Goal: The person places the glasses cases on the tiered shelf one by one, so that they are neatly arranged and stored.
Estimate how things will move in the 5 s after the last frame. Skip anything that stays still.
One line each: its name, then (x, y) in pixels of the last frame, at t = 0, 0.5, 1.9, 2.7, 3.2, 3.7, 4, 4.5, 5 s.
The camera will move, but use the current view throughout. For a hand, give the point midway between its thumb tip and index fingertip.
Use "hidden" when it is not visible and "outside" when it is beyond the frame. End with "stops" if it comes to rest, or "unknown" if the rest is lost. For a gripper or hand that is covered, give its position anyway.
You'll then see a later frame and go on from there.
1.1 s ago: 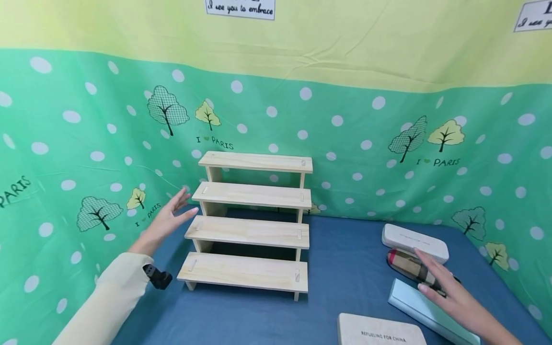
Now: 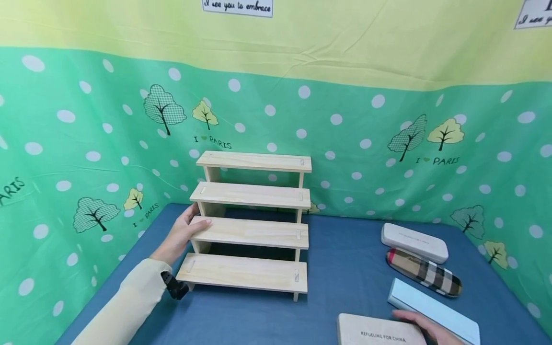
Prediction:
wooden tiered shelf: (251, 221) (252, 221) (275, 225) (298, 226) (308, 225) stops
grey rectangular glasses case: (381, 335) (382, 334) (383, 318) (374, 266) (364, 236) (351, 206) (341, 194) (328, 169) (320, 160)
left hand: (201, 210) (202, 212) (227, 215) (249, 216) (258, 216) stops
right hand: (399, 329) (398, 332) (398, 316) (390, 268) (379, 238) (367, 209) (356, 194) (341, 170) (332, 160)

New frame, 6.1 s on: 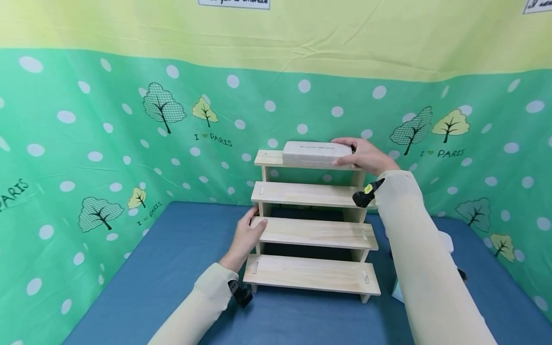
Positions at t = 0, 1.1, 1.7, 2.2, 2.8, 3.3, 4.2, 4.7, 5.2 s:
right hand: (330, 152) (334, 148) (357, 158) (372, 180) (392, 221) (407, 254) (441, 288) (454, 300) unknown

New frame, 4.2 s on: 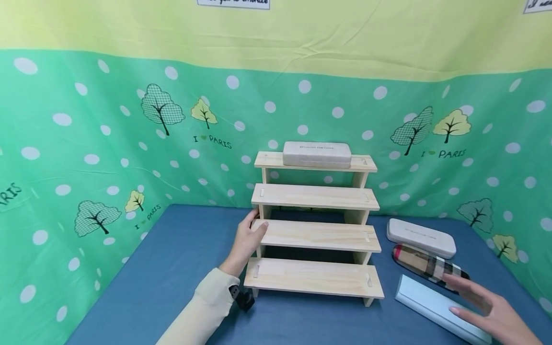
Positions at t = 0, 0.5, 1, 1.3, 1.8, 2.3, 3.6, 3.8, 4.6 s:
light blue glasses case: (441, 309) (441, 309) (441, 309) (442, 308) (443, 308) (443, 307) (429, 263) (418, 254) (372, 221)
right hand: (444, 290) (458, 302) unknown

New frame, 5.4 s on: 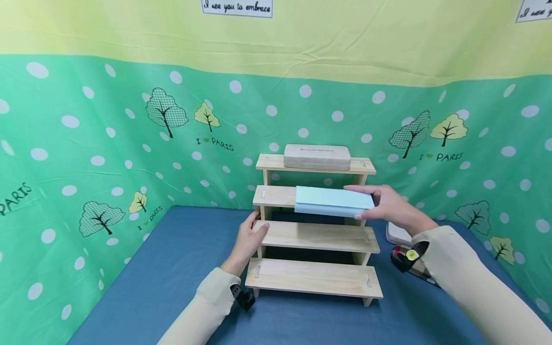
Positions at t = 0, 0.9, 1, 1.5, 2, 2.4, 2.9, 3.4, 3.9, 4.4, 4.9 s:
light blue glasses case: (334, 201) (315, 193) stops
right hand: (348, 202) (327, 193) (327, 193) (324, 191) (325, 192) (325, 192) (339, 192) (372, 201) (394, 224) (416, 247) (437, 258)

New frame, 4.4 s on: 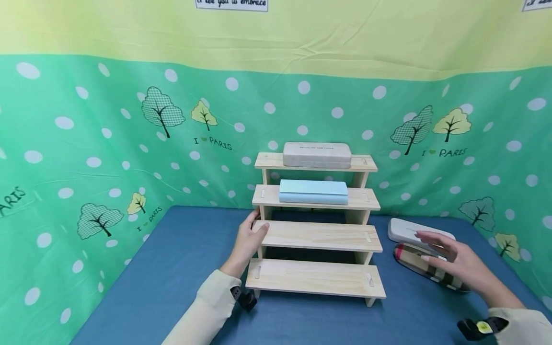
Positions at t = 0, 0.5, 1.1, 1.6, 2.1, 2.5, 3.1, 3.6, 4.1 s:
plaid glasses case: (430, 267) (430, 267) (433, 266) (433, 264) (432, 265) (433, 266) (440, 259) (435, 250) (413, 246)
right hand: (419, 246) (441, 257) (448, 266) (446, 269) (447, 271) (448, 272) (455, 263) (447, 252) (424, 247)

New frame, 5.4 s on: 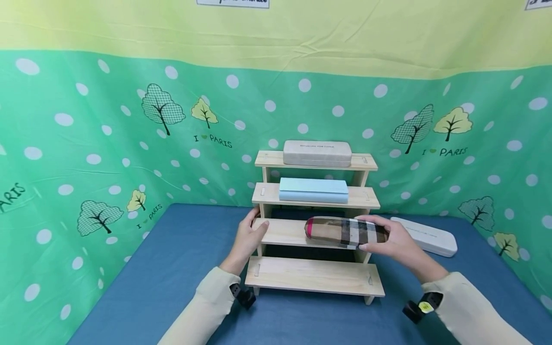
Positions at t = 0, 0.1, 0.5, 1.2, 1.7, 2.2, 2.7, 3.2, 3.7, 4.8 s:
plaid glasses case: (346, 233) (342, 233) (332, 231) (319, 229) (314, 228) stops
right hand: (356, 233) (353, 232) (341, 229) (328, 228) (323, 228) (324, 228) (340, 227) (377, 230) (410, 234) (432, 233)

